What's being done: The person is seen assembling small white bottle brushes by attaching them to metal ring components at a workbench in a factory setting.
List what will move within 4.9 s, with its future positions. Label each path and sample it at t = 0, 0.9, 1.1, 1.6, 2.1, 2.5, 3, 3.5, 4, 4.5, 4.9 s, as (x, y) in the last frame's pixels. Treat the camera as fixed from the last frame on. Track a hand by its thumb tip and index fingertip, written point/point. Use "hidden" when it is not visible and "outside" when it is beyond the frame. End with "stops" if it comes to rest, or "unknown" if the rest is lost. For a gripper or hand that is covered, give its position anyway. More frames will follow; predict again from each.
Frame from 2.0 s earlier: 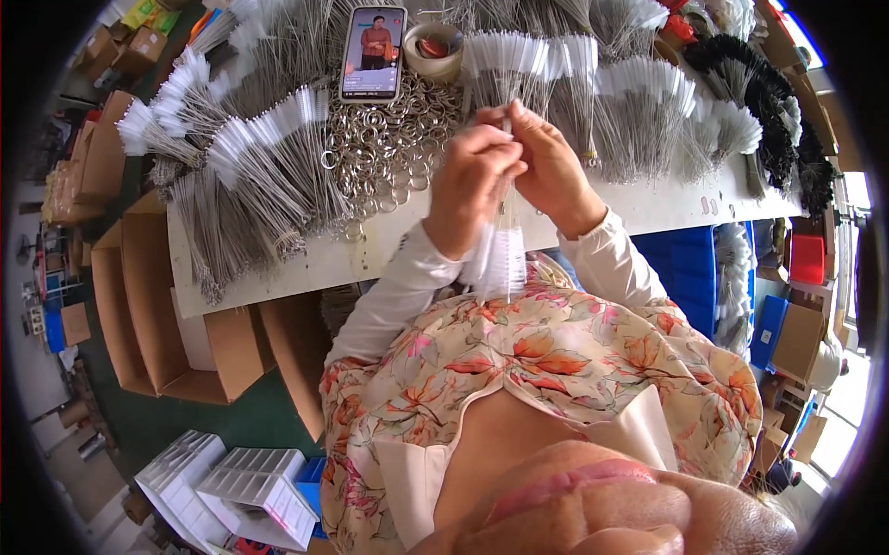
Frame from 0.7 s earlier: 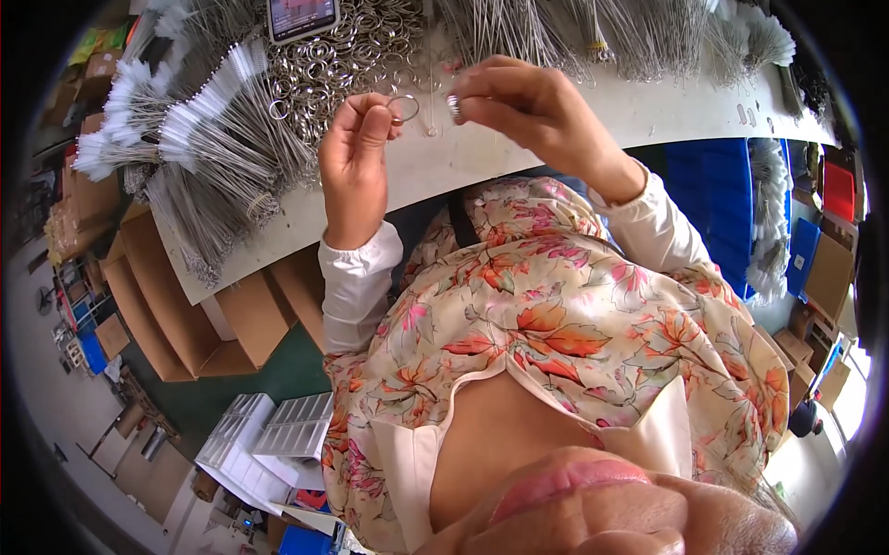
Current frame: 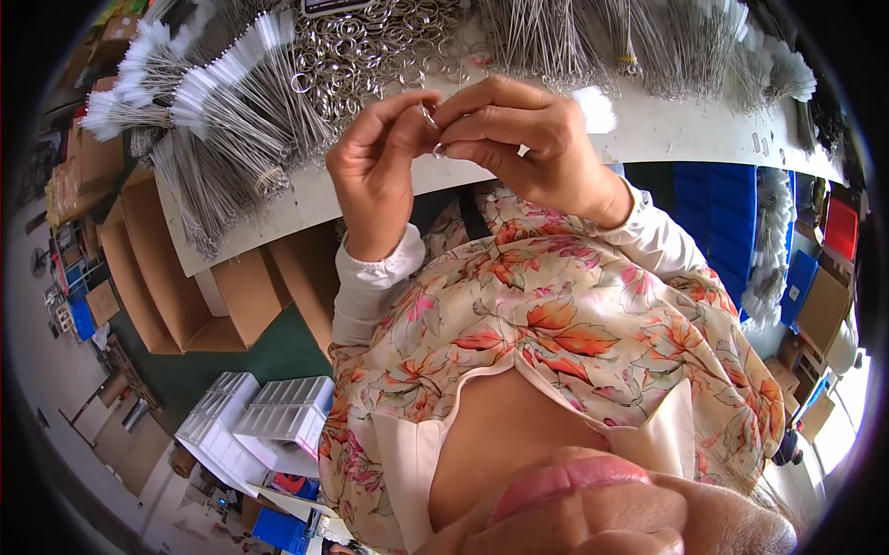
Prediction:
bunch of white bottle brushes: (556, 122) (444, 126) (545, 131) (520, 118) stops
metal ring: (428, 117) (405, 114) (406, 118) (410, 148) stops
bunch of white bottle brushes: hidden hidden hidden hidden hidden hidden (167, 170) (135, 192) (158, 175) (309, 102) (534, 42)
left hand: (422, 115)/(426, 97) (398, 126)/(389, 88) (395, 125)/(394, 88) (296, 69)/(288, 79) (286, 64)/(276, 72) (162, 135)/(168, 139) (188, 182)/(189, 183) (157, 202)/(157, 193) (176, 196)/(189, 181) (343, 123)/(353, 91) (598, 86)/(595, 84)
right hand: (453, 153)/(449, 139) (430, 125)/(429, 130) (431, 134)/(426, 129) (465, 37)/(461, 22) (465, 21)/(461, 22) outside (663, 10)/(666, 3) unknown

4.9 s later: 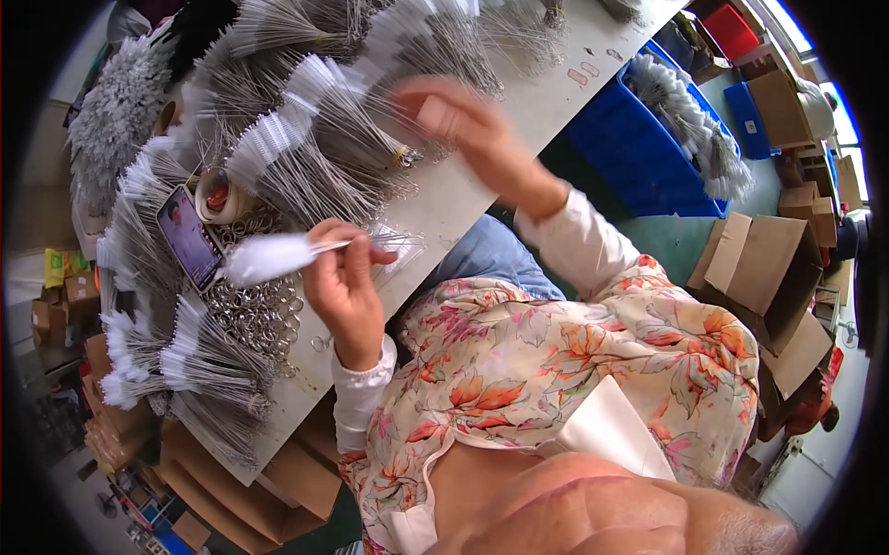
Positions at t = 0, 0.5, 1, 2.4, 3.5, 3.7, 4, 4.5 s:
bunch of white bottle brushes: (389, 250) (389, 250) (389, 250) (389, 250) (389, 250) (389, 250) (378, 284) (373, 330)
metal ring: (318, 343) (318, 343) (318, 343) (318, 343) (318, 343) (316, 339) (289, 366) (284, 370)
bunch of white bottle brushes: (299, 253) (308, 263) (317, 259) (335, 256) (562, 153) (442, 249) (377, 313) (322, 355)
left hand: (361, 235)/(362, 230) (355, 257)/(361, 250) (363, 258)/(369, 254) (320, 313)/(212, 298) (313, 347)/(301, 346) (320, 343)/(318, 348) (288, 369)/(282, 362) (295, 368)/(274, 358)
right hand: (430, 122)/(405, 104) (454, 59)/(470, 59) (398, 116)/(407, 66) (338, 261)/(340, 273) (491, 170)/(484, 166) (396, 282)/(387, 279) (332, 357)/(329, 352) (315, 365)/(323, 364)

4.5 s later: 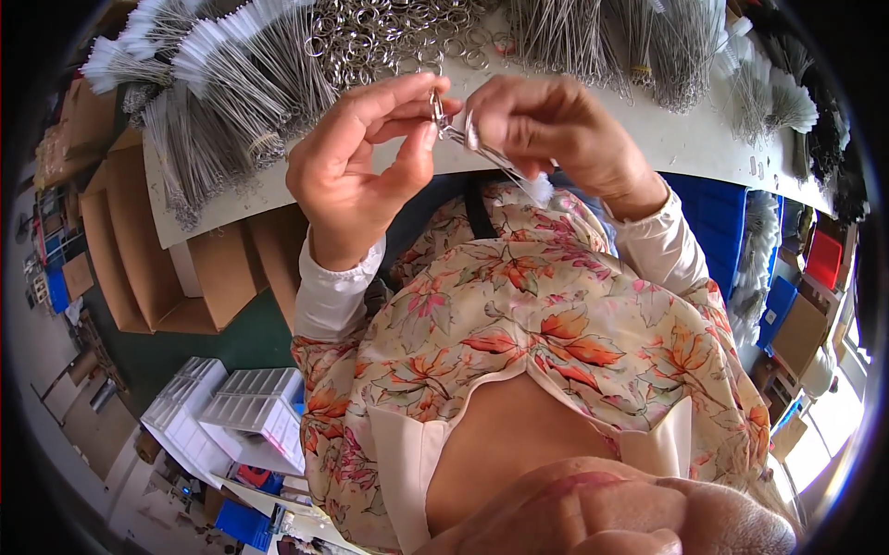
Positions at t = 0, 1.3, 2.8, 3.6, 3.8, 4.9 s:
bunch of white bottle brushes: (507, 166) (446, 162) (369, 210) hidden hidden hidden
metal ring: (438, 111) (437, 130) hidden hidden hidden hidden
bunch of white bottle brushes: (493, 139) (477, 123) hidden hidden hidden hidden
left hand: (438, 123)/(435, 86) (426, 115)/(431, 98) (355, 183)/(349, 174) outside/(219, 5) (226, 19)/(225, 22) outside
right hand: (479, 141)/(470, 150) (478, 128)/(461, 119) (471, 153)/(467, 152) outside outside outside

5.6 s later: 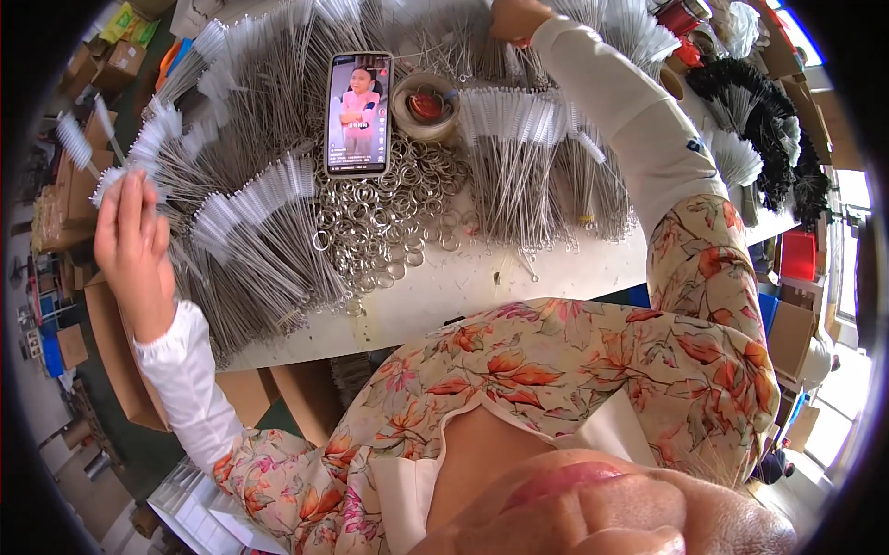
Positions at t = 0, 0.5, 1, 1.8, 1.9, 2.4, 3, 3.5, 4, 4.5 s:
bunch of white bottle brushes: (100, 164) (87, 364) (151, 383) (185, 366) (188, 368) (198, 371) (203, 294) (221, 325) (250, 279) (333, 310)
left hand: (123, 198)/(131, 179) (136, 366)/(115, 350) (169, 389)/(165, 365) (203, 371)/(209, 348) (207, 372)/(213, 348) (220, 378)/(226, 358) (248, 321)/(274, 300) (245, 343)/(257, 321) (275, 312)/(291, 288) (387, 245)/(373, 238)
right hand: (500, 38)/(501, 33) (565, 32)/(568, 28) (635, 44)/(642, 51) outside outside outside outside (484, 2)/outside outside (429, 239)/(395, 218)

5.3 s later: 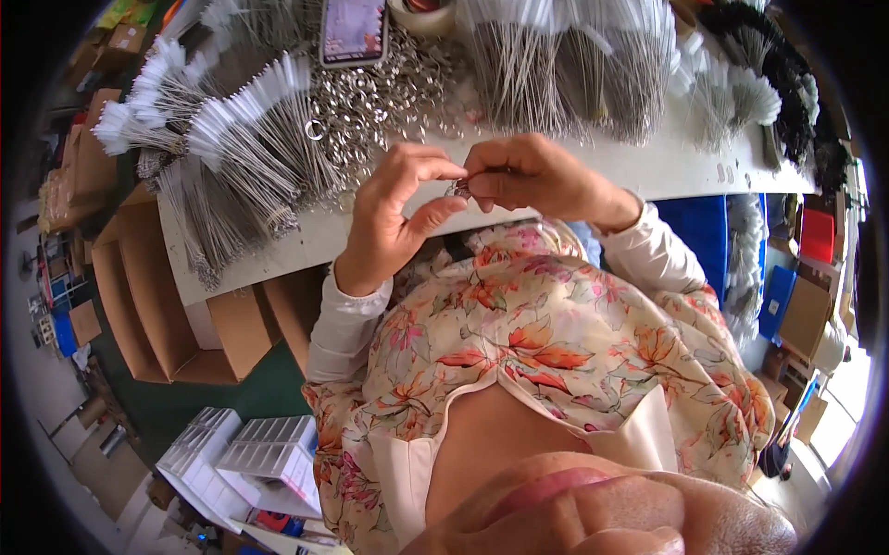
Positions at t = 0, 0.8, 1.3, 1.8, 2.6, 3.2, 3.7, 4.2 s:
bunch of white bottle brushes: (479, 189) (611, 179) (464, 137) (527, 141) (489, 150) (429, 115) (429, 145) (435, 137)
metal ring: hidden (410, 150) (415, 113) (413, 144) (403, 152) (403, 117) (397, 138) (404, 138)
left hand: (473, 214)/(454, 158) (425, 131)/(419, 122) (404, 104)/(417, 103) (410, 138)/(412, 122) (394, 157)/(396, 119) (395, 134)/(390, 95) (387, 142)/(388, 105) (389, 140)/(395, 107)
right hand: (473, 192)/(469, 197) (540, 167)/(536, 161) (450, 139)/(443, 129) (448, 169)/(440, 160) (422, 169)/(414, 161) (424, 111)/(412, 129) (426, 150)/(420, 154) (425, 129)/(414, 128)

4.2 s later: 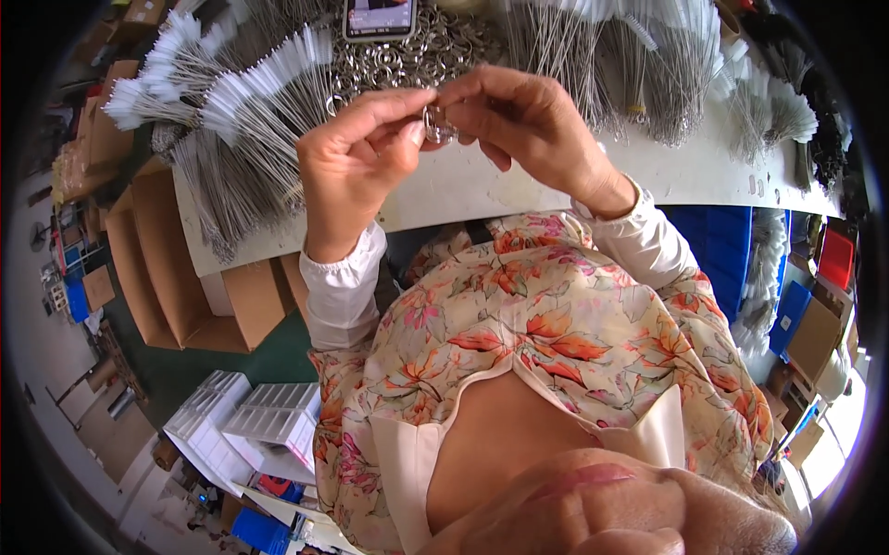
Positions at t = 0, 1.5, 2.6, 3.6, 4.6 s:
bunch of white bottle brushes: (465, 128) (539, 157) stops
metal ring: (432, 123) (439, 164) stops
bunch of white bottle brushes: hidden hidden (195, 170) (163, 198) (288, 143)
left hand: (415, 128)/(423, 94) (208, 124)/(212, 118) (209, 197)/(207, 199) (182, 213)/(198, 200) (334, 162)/(347, 137)
right hand: (455, 119)/(444, 117) (566, 28)/(577, 26) (760, 81)/(752, 75) (758, 66)/(746, 64) outside

